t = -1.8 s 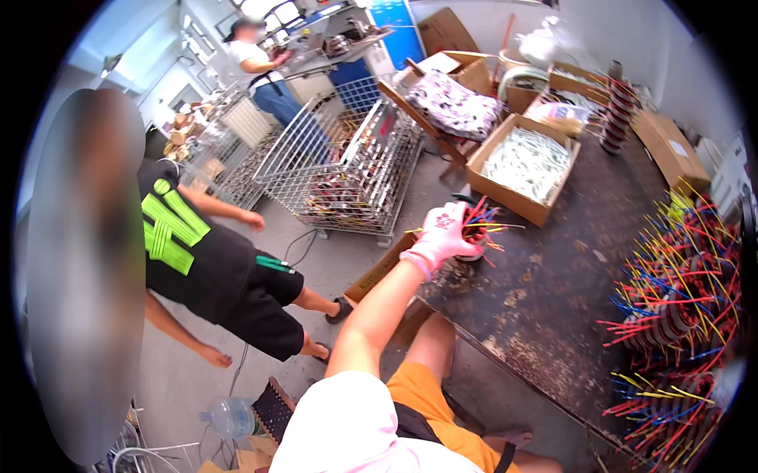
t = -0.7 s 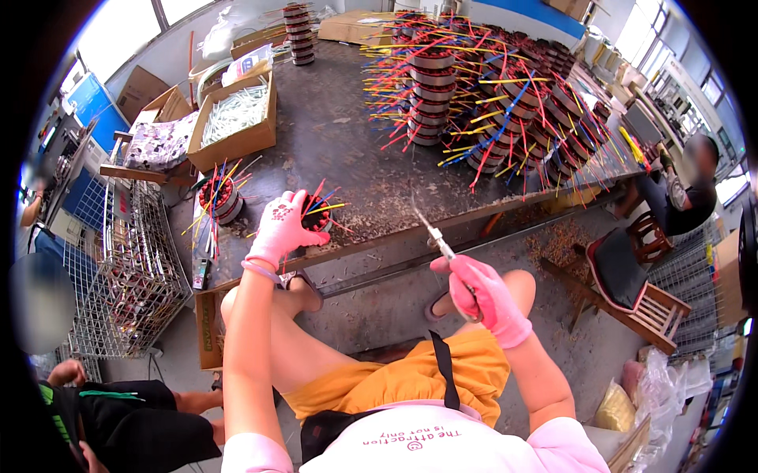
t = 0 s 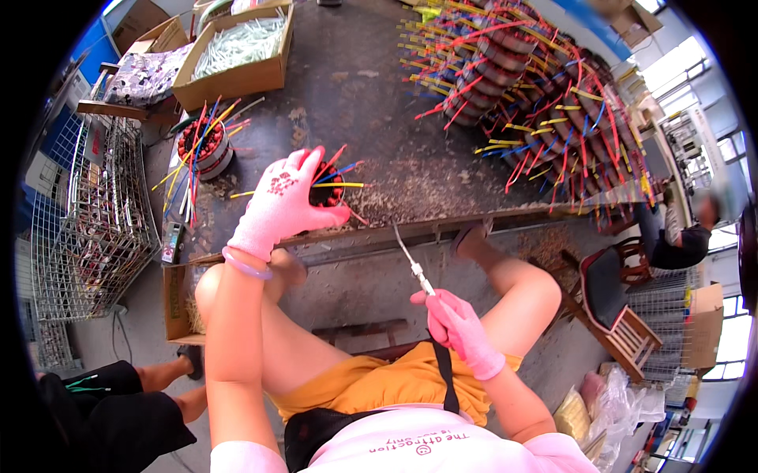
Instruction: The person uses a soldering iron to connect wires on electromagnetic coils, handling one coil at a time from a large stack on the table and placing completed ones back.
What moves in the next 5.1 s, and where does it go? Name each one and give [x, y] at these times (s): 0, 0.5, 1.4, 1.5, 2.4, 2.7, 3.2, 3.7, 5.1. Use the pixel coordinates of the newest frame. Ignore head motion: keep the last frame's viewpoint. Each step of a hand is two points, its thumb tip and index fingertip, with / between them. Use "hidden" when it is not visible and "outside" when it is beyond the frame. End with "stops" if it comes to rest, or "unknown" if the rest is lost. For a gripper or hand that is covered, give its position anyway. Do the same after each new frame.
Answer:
white-handled soldering torch: [426, 286] [423, 284] [411, 290] [412, 289] [410, 290] [411, 289] [410, 288] stops
left hand: [335, 213]/[316, 148] [340, 211]/[326, 146] [318, 219]/[316, 152] [317, 219]/[316, 151] unknown
right hand: [432, 294]/[414, 301] [429, 297]/[413, 301] [416, 303]/[401, 308] [417, 304]/[402, 309] [415, 303]/[400, 307] [416, 302]/[401, 306] [416, 301]/[401, 307] [409, 303]/[394, 307] [410, 302]/[394, 307]

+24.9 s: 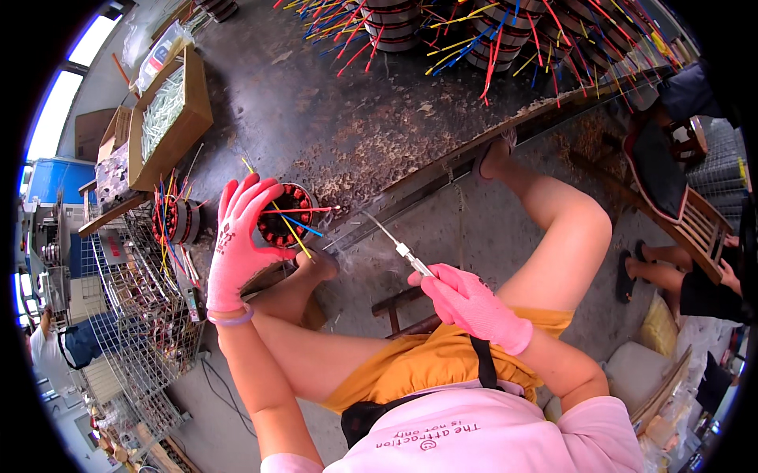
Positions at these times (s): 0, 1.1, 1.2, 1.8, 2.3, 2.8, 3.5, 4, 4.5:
stator coil with colored wires: [283, 214] [286, 213] [285, 213] [285, 214] [280, 188] [260, 102] [250, 96] stops
stator coil with colored wires: [171, 219] [171, 219] [171, 219] [171, 219] [171, 219] [171, 219] [168, 219] [261, 205] [277, 211]
white-handled soldering torch: [418, 265] [409, 267] [410, 266] [409, 267] [434, 253] [453, 234] [439, 236] [412, 268] [410, 274]
left hand: [288, 253]/[280, 186] [289, 251]/[280, 184] [289, 251]/[280, 184] [289, 252]/[279, 185] [299, 217]/[263, 168] [283, 114]/[244, 97] [189, 218]/[147, 207] [282, 231]/[239, 172] [294, 235]/[261, 177]
right hand: [426, 281]/[412, 284] [418, 283]/[405, 287] [418, 284]/[405, 287] [418, 283]/[406, 289] [442, 268]/[425, 272] [460, 252]/[443, 255] [447, 253]/[431, 256] [422, 284]/[412, 290] [418, 289]/[409, 296]

